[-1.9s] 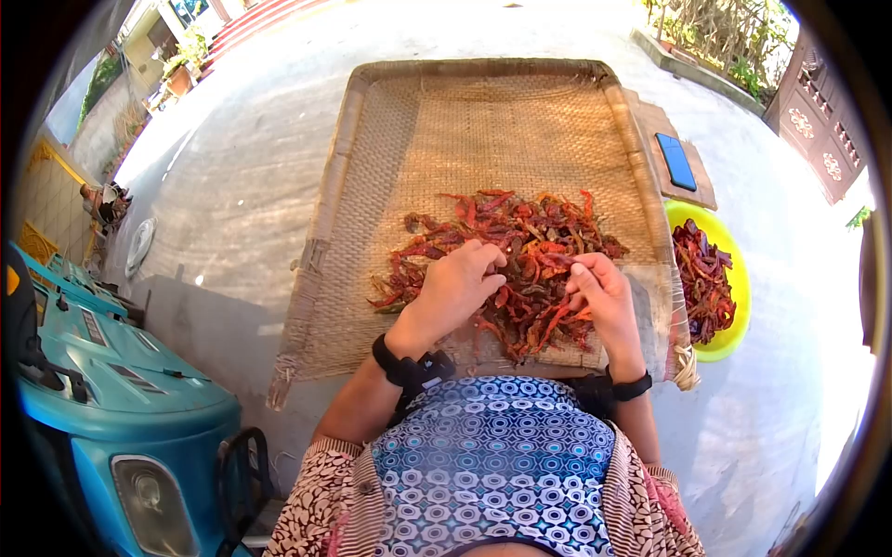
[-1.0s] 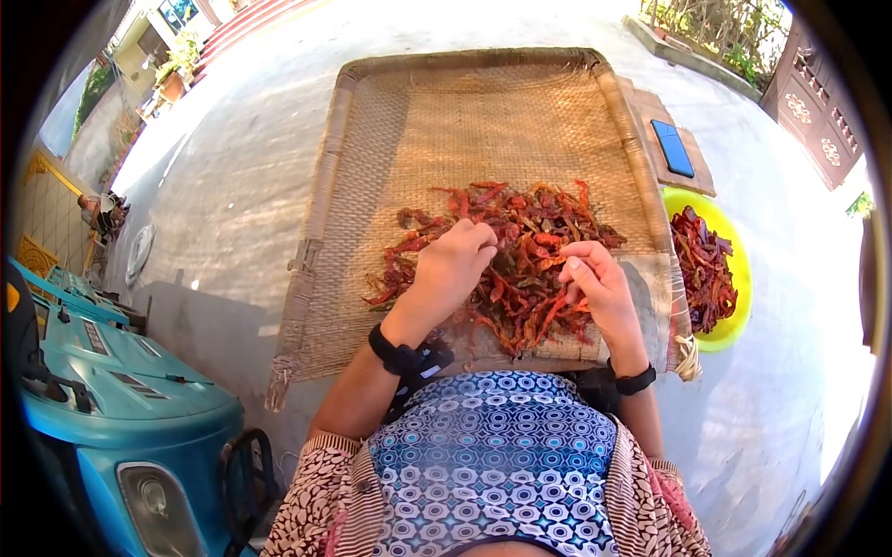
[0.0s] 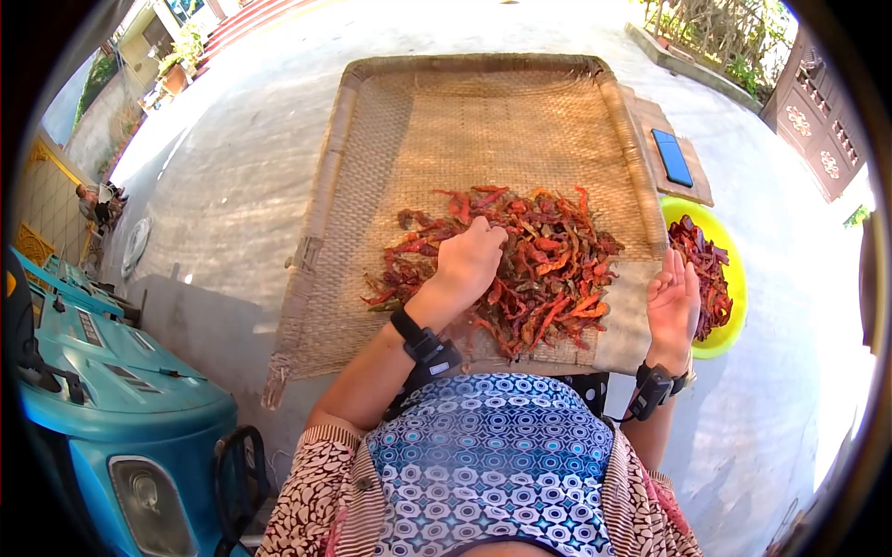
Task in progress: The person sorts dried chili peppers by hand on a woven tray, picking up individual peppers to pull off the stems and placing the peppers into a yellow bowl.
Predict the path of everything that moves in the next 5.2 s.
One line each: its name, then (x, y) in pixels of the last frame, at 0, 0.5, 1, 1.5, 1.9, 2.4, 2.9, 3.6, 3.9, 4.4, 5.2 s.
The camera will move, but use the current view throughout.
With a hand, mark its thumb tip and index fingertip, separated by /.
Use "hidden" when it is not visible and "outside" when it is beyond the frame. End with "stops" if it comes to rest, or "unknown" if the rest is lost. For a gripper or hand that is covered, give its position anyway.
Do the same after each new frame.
dark red dried chili: hidden (497, 259) (524, 284) (670, 240) hidden hidden hidden hidden hidden hidden hidden
reddish brown dried chili: hidden hidden hidden hidden (497, 277) (525, 292) (687, 234) hidden hidden hidden hidden
red dried chili: hidden hidden hidden hidden hidden hidden hidden (534, 235) (527, 262) (573, 233) hidden
small orange dried chili: hidden hidden hidden hidden hidden hidden hidden hidden hidden (533, 278) (557, 257)
left hand: (497, 250)/(500, 237) (494, 265)/(492, 256) (513, 280)/(513, 278) (490, 281)/(494, 266) (492, 285)/(493, 278) (506, 286)/(508, 285) (512, 265)/(520, 247) (540, 242)/(539, 240) (525, 239)/(531, 243) (525, 245)/(534, 245) (531, 249)/(534, 241)
right hand: (689, 262)/(676, 248) (554, 273)/(550, 260) (543, 281)/(537, 278) (680, 255)/(667, 245) (592, 272)/(586, 265) (541, 300)/(539, 292) (695, 257)/(685, 251) (549, 269)/(551, 263) (533, 273)/(534, 275) (577, 251)/(575, 257) (570, 259)/(561, 274)

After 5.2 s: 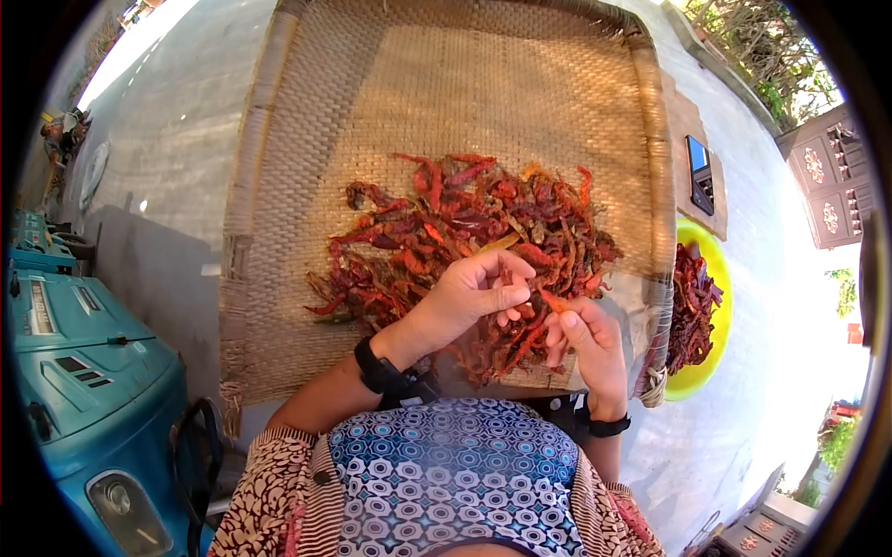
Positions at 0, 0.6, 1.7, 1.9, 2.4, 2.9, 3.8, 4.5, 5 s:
small orange dried chili: (553, 301) (529, 316) hidden hidden hidden hidden hidden hidden hidden
plump orange-red dried chili: (534, 256) (534, 256) (540, 261) (554, 264) (524, 306) (709, 285) hidden hidden hidden
left hand: (525, 290)/(530, 274) (530, 300)/(534, 278) (512, 284)/(516, 239) (517, 287)/(521, 241) (504, 307)/(516, 302) (434, 224)/(422, 208) (486, 285)/(489, 278) (361, 199)/(361, 183) (481, 291)/(482, 279)
right hand: (570, 312)/(553, 321) (535, 320)/(544, 331) (559, 274)/(568, 265) (573, 282)/(580, 276) (550, 307)/(556, 299) (707, 309)/(696, 288) (560, 275)/(541, 268) (689, 309)/(719, 308) (502, 304)/(509, 285)

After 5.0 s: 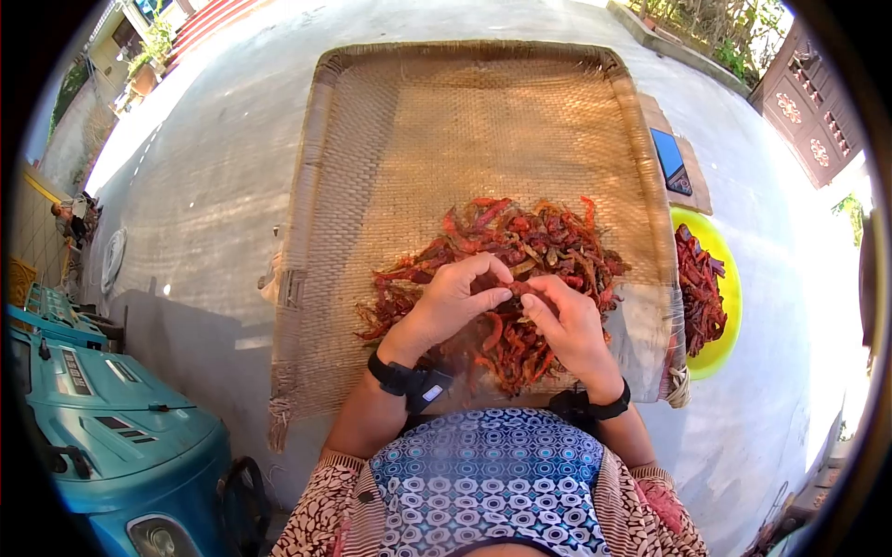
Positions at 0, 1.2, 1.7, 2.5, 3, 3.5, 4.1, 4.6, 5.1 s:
long bright red dried chili: (584, 336) (584, 336) (584, 336) (561, 314) (558, 301) hidden hidden hidden hidden
long orange-red dried chili: hidden hidden hidden hidden hidden (571, 307) (551, 309) (716, 266) hidden
orange dried chili: hidden hidden hidden hidden hidden (596, 342) (596, 342) (596, 342) (600, 316)
left hand: (509, 293)/(508, 284) (521, 293)/(525, 272) (546, 367)/(543, 337) (535, 311)/(529, 310) (529, 298)/(522, 301) (530, 296)/(533, 290) (544, 321)/(549, 308) (537, 320)/(543, 289) (543, 325)/(549, 309)
right hand: (527, 299)/(530, 286) (582, 292)/(586, 286) (667, 275)/(673, 265) (575, 334)/(570, 297) (577, 317)/(577, 301) (636, 289)/(627, 281) (573, 298)/(573, 300) (713, 287)/(713, 284) (598, 347)/(599, 324)

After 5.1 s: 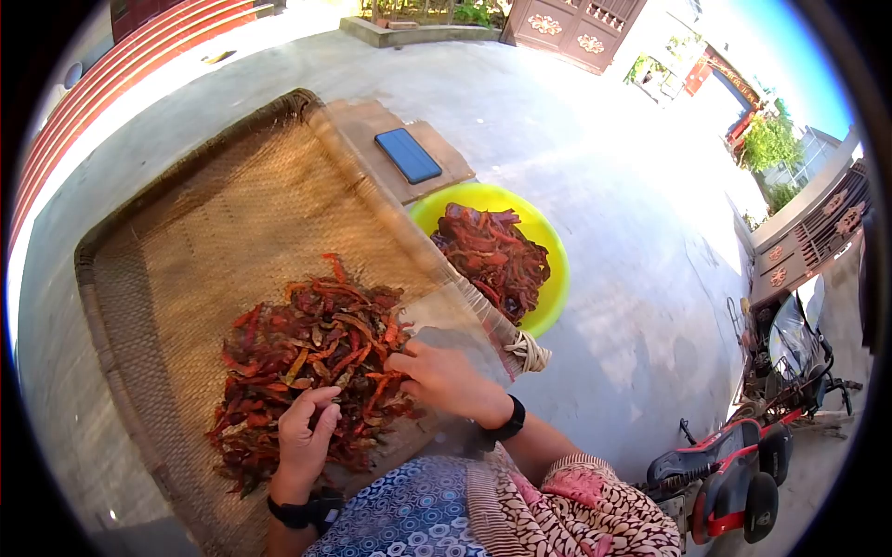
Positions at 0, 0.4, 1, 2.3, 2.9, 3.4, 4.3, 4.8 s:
orange dried chili: (386, 364) (366, 347) hidden hidden hidden hidden hidden hidden
long orange dried chili: hidden hidden (334, 371) (351, 333) hidden hidden hidden hidden
curved orange dried chili: hidden hidden hidden hidden (367, 395) (346, 419) hidden hidden
left hand: (336, 408)/(335, 391) (338, 409)/(332, 384) (310, 399)/(321, 397) (325, 407)/(307, 369) (328, 407)/(326, 388) (331, 409)/(327, 397) (325, 404)/(323, 390) (321, 402)/(312, 381)
right hand: (408, 387)/(394, 368) (378, 362)/(373, 351) (362, 386)/(358, 379) (385, 353)/(381, 347) (383, 392)/(374, 380) (359, 421)/(357, 412) (370, 352)/(377, 342) (366, 345)/(370, 335)

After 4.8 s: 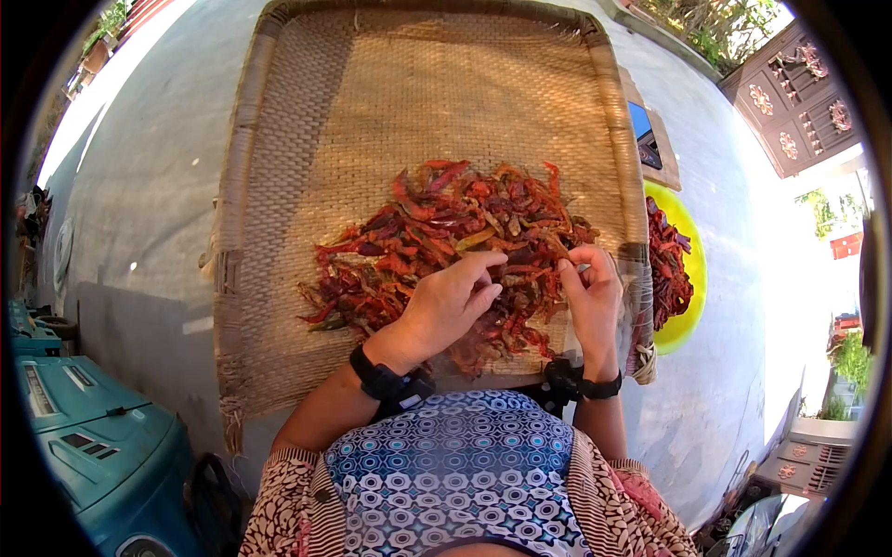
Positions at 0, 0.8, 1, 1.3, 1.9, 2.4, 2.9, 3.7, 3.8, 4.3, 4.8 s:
dark red dried chili: (562, 251) (669, 262) hidden hidden hidden hidden hidden hidden hidden hidden hidden
dark maroon dried chili: hidden (522, 258) (522, 258) (534, 258) (642, 245) hidden hidden hidden hidden hidden hidden
red dried chili: hidden hidden hidden hidden hidden hidden hidden hidden (523, 284) (554, 283) hidden
left hand: (495, 289)/(501, 264) (499, 286)/(505, 273) (500, 288)/(506, 275) (500, 284)/(504, 267) (501, 285)/(503, 266) (496, 285)/(500, 266) (502, 292)/(506, 275) (484, 287)/(487, 267) (480, 286)/(480, 269) (491, 282)/(493, 266) (488, 281)/(491, 262)
right hand: (562, 266)/(570, 259) (658, 258)/(670, 250) (566, 280)/(572, 265) (552, 277)/(555, 265) (641, 263)/(648, 253) (536, 288)/(531, 272) (530, 299)/(528, 283) (545, 282)/(548, 270) (529, 291)/(534, 279) (561, 288)/(563, 280) (531, 274)/(530, 254)

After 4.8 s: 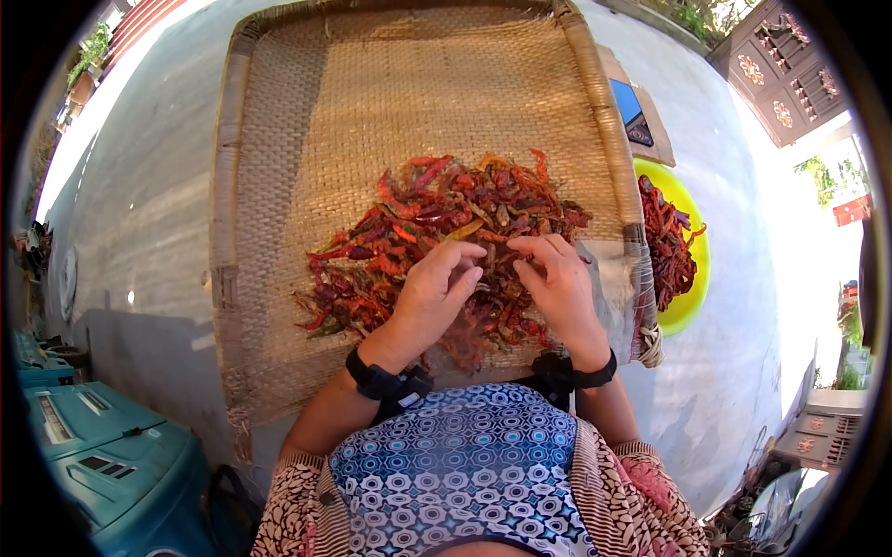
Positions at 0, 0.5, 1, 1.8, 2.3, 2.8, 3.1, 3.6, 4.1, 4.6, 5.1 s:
dark red dried chili: hidden (532, 249) (519, 281) hidden hidden hidden hidden hidden hidden hidden hidden
dark red dried chili: hidden hidden hidden hidden hidden hidden (510, 237) (496, 276) hidden hidden hidden
red dried chili: hidden hidden hidden hidden hidden hidden hidden hidden hidden (528, 251) (488, 270)
left hand: (477, 274)/(479, 254) (488, 283)/(485, 258) (497, 300)/(501, 282) (497, 300)/(501, 275) (502, 309)/(501, 294) (497, 303)/(500, 283) (494, 299)/(496, 276) (489, 285)/(482, 280) (489, 288)/(492, 266) stops
right hand: (521, 264)/(518, 243) (540, 254)/(544, 246) (533, 272)/(537, 267) (564, 251)/(571, 237) (516, 286)/(517, 280) (554, 230)/(551, 220) (521, 248)/(519, 219) (509, 278)/(506, 262) (659, 232)/(649, 222) (544, 252)/(536, 238) (506, 281)/(505, 262)

